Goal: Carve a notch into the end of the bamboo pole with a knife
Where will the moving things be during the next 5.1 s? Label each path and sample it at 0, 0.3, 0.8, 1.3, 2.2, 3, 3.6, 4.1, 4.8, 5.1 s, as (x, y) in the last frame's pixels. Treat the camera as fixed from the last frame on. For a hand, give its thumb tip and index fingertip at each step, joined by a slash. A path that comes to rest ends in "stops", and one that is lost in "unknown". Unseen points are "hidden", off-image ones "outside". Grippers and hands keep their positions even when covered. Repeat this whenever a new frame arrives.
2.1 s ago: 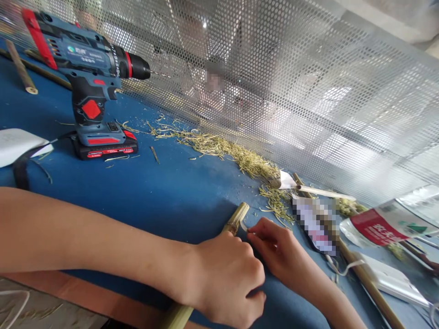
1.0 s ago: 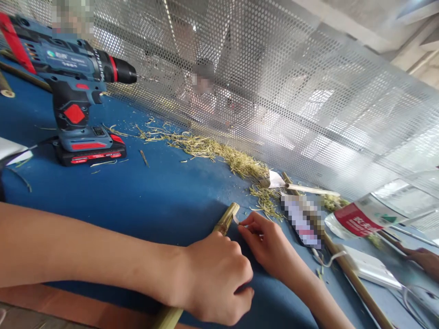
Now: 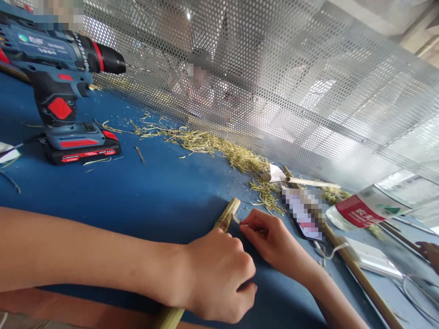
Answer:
orange utility knife: (242, 225) (240, 219) (239, 225) (239, 219) (237, 220) (243, 211) (251, 205) (247, 217) (242, 215) (244, 214)
right hand: (239, 226)/(242, 233) (239, 223)/(242, 231) (239, 226)/(240, 234) (240, 223)/(241, 230) (239, 225)/(238, 229) (244, 214)/(243, 214) (259, 213)/(254, 217) (248, 220)/(243, 222) (246, 216)/(242, 220) (246, 215)/(243, 218)

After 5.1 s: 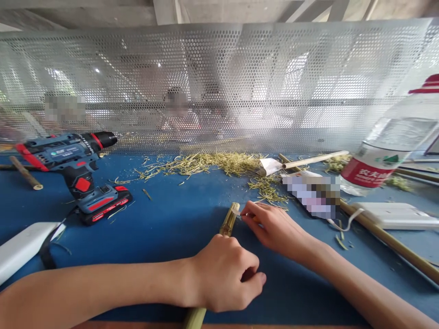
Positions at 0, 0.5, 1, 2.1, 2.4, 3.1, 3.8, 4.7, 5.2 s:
orange utility knife: (244, 217) (244, 216) (249, 208) (242, 231) (242, 230) (243, 232) (241, 231) (242, 224) (243, 233)
right hand: (246, 216)/(245, 220) (247, 215)/(247, 217) (250, 211)/(250, 213) (245, 235)/(252, 243) (245, 232)/(251, 240) (245, 235)/(252, 244) (245, 231)/(249, 242) (244, 229)/(249, 236) (244, 237)/(249, 245)

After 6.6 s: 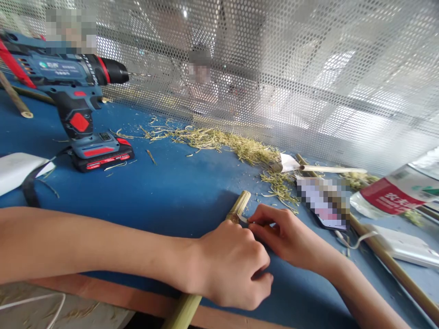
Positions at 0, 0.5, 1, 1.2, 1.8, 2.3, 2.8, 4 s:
orange utility knife: (248, 222) (264, 221) (264, 223) (262, 208) (254, 221) (264, 223) (273, 207) (260, 214)
right hand: (250, 228)/(253, 236) (251, 223)/(250, 228) (252, 220)/(253, 226) (259, 210)/(258, 213) (253, 225)/(254, 232) (251, 224)/(253, 231) (264, 204)/(263, 208) (257, 216)/(259, 222)

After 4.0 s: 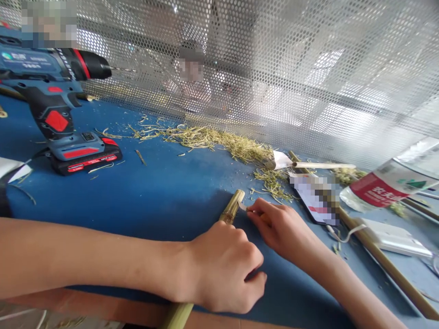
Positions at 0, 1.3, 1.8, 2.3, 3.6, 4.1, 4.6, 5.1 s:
orange utility knife: (254, 213) (261, 227) (252, 218) (256, 219) (264, 207) (264, 210) (265, 209) (267, 197)
left hand: (260, 276)/(241, 281) (259, 275)/(240, 277) (259, 274)/(240, 278) (260, 279)/(241, 277) (257, 271)/(239, 278) (257, 271)/(239, 279) (256, 262)/(239, 274) (256, 261)/(240, 275)
right hand: (251, 215)/(253, 221) (250, 226)/(249, 233) (247, 218)/(248, 224) (245, 218)/(245, 223) (255, 207)/(252, 194) (264, 195)/(256, 194) (252, 213)/(257, 197) (261, 199)/(262, 201)

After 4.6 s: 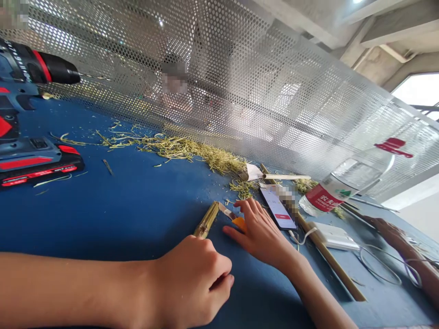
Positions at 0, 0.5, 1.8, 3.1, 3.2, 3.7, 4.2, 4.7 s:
orange utility knife: (238, 221) (240, 209) (239, 214) (241, 217) (242, 218) (244, 218) (242, 222) (243, 223)
left hand: (228, 276)/(211, 291) (227, 275)/(212, 292) (229, 294)/(206, 304) (227, 276)/(207, 295) (225, 275)/(210, 294) (227, 275)/(211, 290) (227, 277)/(210, 291) (228, 280)/(211, 292)
right hand: (226, 226)/(231, 209) (234, 212)/(235, 214) (233, 215)/(244, 227) (232, 219)/(236, 223) (232, 221)/(234, 215) (234, 220)/(231, 214) stops

